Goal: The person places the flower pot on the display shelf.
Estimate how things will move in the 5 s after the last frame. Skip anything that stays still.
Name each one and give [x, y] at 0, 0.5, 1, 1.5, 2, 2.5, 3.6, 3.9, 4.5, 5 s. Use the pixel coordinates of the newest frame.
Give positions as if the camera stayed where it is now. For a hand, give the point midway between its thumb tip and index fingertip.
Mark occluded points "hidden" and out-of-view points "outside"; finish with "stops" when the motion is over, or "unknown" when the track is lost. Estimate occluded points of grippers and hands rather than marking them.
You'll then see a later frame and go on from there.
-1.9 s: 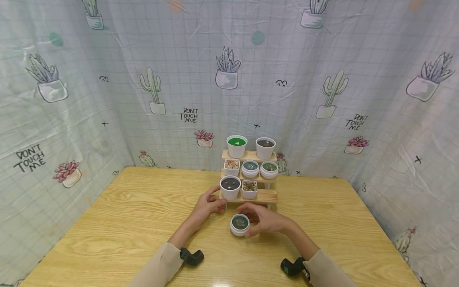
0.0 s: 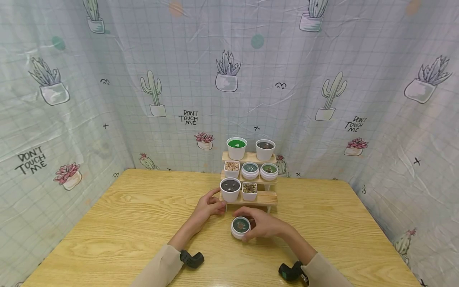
small round white flower pot with dark green filling: [241, 228] [242, 226] [243, 222] [249, 215] [258, 207] [265, 201] [270, 196] stops
right hand: [236, 228] [236, 226] [238, 223] [243, 216] [252, 208] [259, 201] [267, 196] stops

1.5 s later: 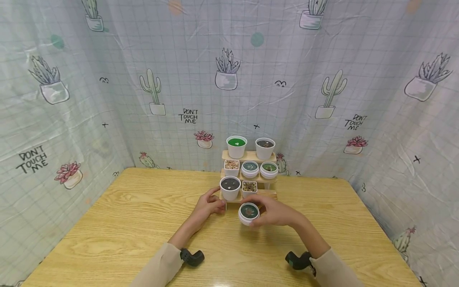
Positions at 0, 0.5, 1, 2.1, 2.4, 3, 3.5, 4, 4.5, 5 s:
small round white flower pot with dark green filling: [249, 214] [258, 206] [265, 200] [270, 195] [271, 193] stops
right hand: [243, 214] [252, 206] [259, 199] [266, 194] [268, 193] stops

